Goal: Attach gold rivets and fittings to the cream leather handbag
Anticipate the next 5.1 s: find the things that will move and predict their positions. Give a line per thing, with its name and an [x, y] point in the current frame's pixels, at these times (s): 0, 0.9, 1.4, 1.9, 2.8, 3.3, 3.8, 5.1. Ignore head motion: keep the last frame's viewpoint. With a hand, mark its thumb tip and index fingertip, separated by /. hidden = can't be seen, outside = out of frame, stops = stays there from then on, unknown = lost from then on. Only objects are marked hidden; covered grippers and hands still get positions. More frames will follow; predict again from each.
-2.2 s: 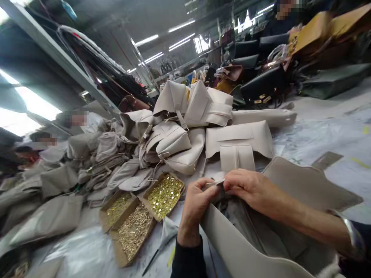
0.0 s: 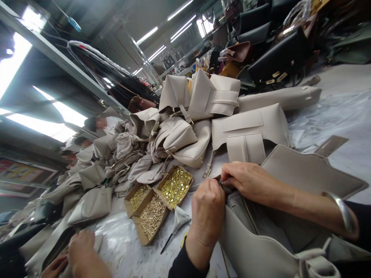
cream leather handbag: [278, 228] [272, 218] [276, 221] [273, 219] [272, 229] [275, 237] [275, 238] [271, 234]
short cream strap with gold buckle: hidden hidden hidden [220, 169] [216, 177] [213, 183] [217, 184] [219, 184]
cream zippered inner pouch: [243, 212] [244, 203] [246, 201] [241, 196] [240, 206] [241, 216] [244, 220] [249, 227]
left hand: [214, 187]/[219, 192] [217, 181]/[221, 187] [221, 182]/[220, 181] [216, 177]/[218, 168] [213, 181]/[213, 180] [215, 188]/[211, 184] [220, 187]/[217, 183] [222, 189]/[219, 186]
right hand: [228, 180]/[226, 183] [233, 175]/[230, 178] [234, 174]/[232, 176] [231, 171]/[229, 173] [229, 177]/[225, 184] [226, 187]/[225, 194] [231, 187]/[227, 192] [230, 188]/[231, 192]

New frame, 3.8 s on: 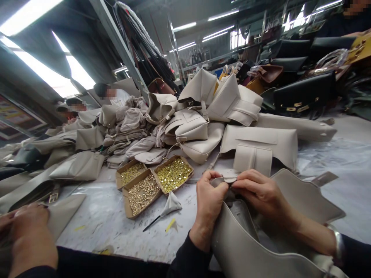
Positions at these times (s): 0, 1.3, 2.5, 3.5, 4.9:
cream zippered inner pouch: [242, 218] [246, 225] [250, 228] stops
left hand: [225, 184]/[222, 179] [226, 186]/[224, 182] [225, 189]/[221, 182] [226, 186]/[218, 180] [224, 187]/[212, 182]
right hand: [237, 186]/[232, 189] [235, 186]/[234, 190] [234, 186]/[232, 183] [233, 183]/[228, 180] [234, 189]/[228, 191]

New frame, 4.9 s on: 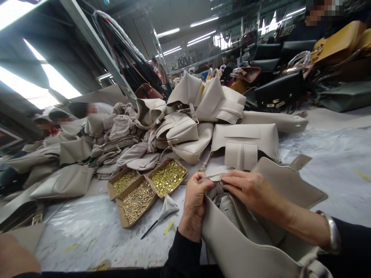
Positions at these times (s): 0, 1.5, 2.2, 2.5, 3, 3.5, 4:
cream leather handbag: [258, 228] [257, 218] [256, 214] [255, 215] [255, 216] [264, 222] [268, 228]
short cream strap with gold buckle: [212, 178] [216, 184] [217, 183] [217, 183] [217, 182] [211, 171] [215, 175]
cream zippered inner pouch: [241, 216] [240, 223] [238, 217] [239, 218] [237, 213] [237, 219] [242, 236]
left hand: [216, 184]/[204, 180] [224, 187]/[215, 181] [225, 186]/[217, 182] [224, 188]/[217, 182] [223, 184]/[219, 179] [219, 191]/[220, 181] [214, 198]/[218, 190]
right hand: [225, 185]/[220, 187] [226, 192]/[230, 194] [231, 188]/[233, 190] [230, 187]/[232, 191] [229, 184]/[232, 189] [228, 187]/[221, 182] [227, 198]/[219, 191]

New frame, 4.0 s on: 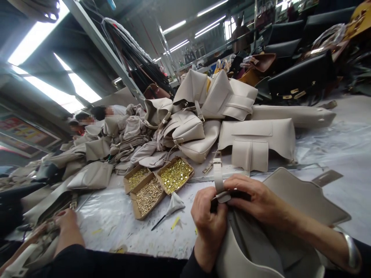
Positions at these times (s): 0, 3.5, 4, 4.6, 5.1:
cream leather handbag: [272, 236] hidden hidden [242, 214] [247, 217]
short cream strap with gold buckle: [219, 176] hidden hidden [229, 216] [230, 215]
small gold rivet: hidden hidden hidden [211, 181] [221, 183]
right hand: [230, 200]/[221, 193] [157, 200]/[160, 206] unknown

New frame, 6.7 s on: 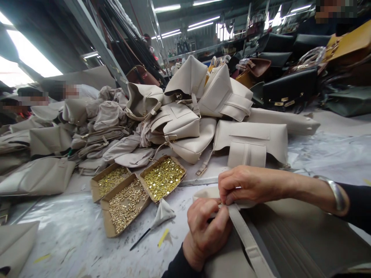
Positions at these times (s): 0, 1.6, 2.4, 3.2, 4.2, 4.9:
cream leather handbag: [270, 239] [270, 242] [272, 264] [265, 251] [260, 259] [256, 218]
short cream strap with gold buckle: [245, 234] [236, 244] [225, 212] [242, 188] [234, 199] [235, 215]
cream zippered inner pouch: hidden hidden hidden [246, 238] [244, 243] [258, 221]
left hand: [223, 211]/[228, 211] [219, 206]/[221, 206] [219, 190]/[218, 182] [222, 184]/[218, 175] [223, 192]/[224, 184] outside/[219, 267]
right hand: [224, 202]/[227, 209] [218, 197]/[228, 202] [224, 189]/[216, 187] [231, 180]/[223, 176] [286, 240]/[270, 234] [302, 180]/[283, 185]

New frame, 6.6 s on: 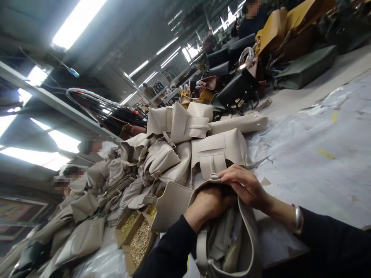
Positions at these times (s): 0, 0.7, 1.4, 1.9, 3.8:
cream leather handbag: [223, 228] [219, 222] [217, 222] [218, 224] [215, 226]
cream zippered inner pouch: [223, 236] [211, 226] [225, 225] [228, 231] [214, 234]
left hand: [234, 198]/[228, 184] [208, 212]/[202, 195] [216, 215]/[213, 192] [222, 213]/[227, 196] [197, 195]/[203, 195]
right hand: [230, 182]/[222, 184] [229, 183]/[221, 186] [221, 191]/[216, 189] [224, 189]/[220, 192] unknown

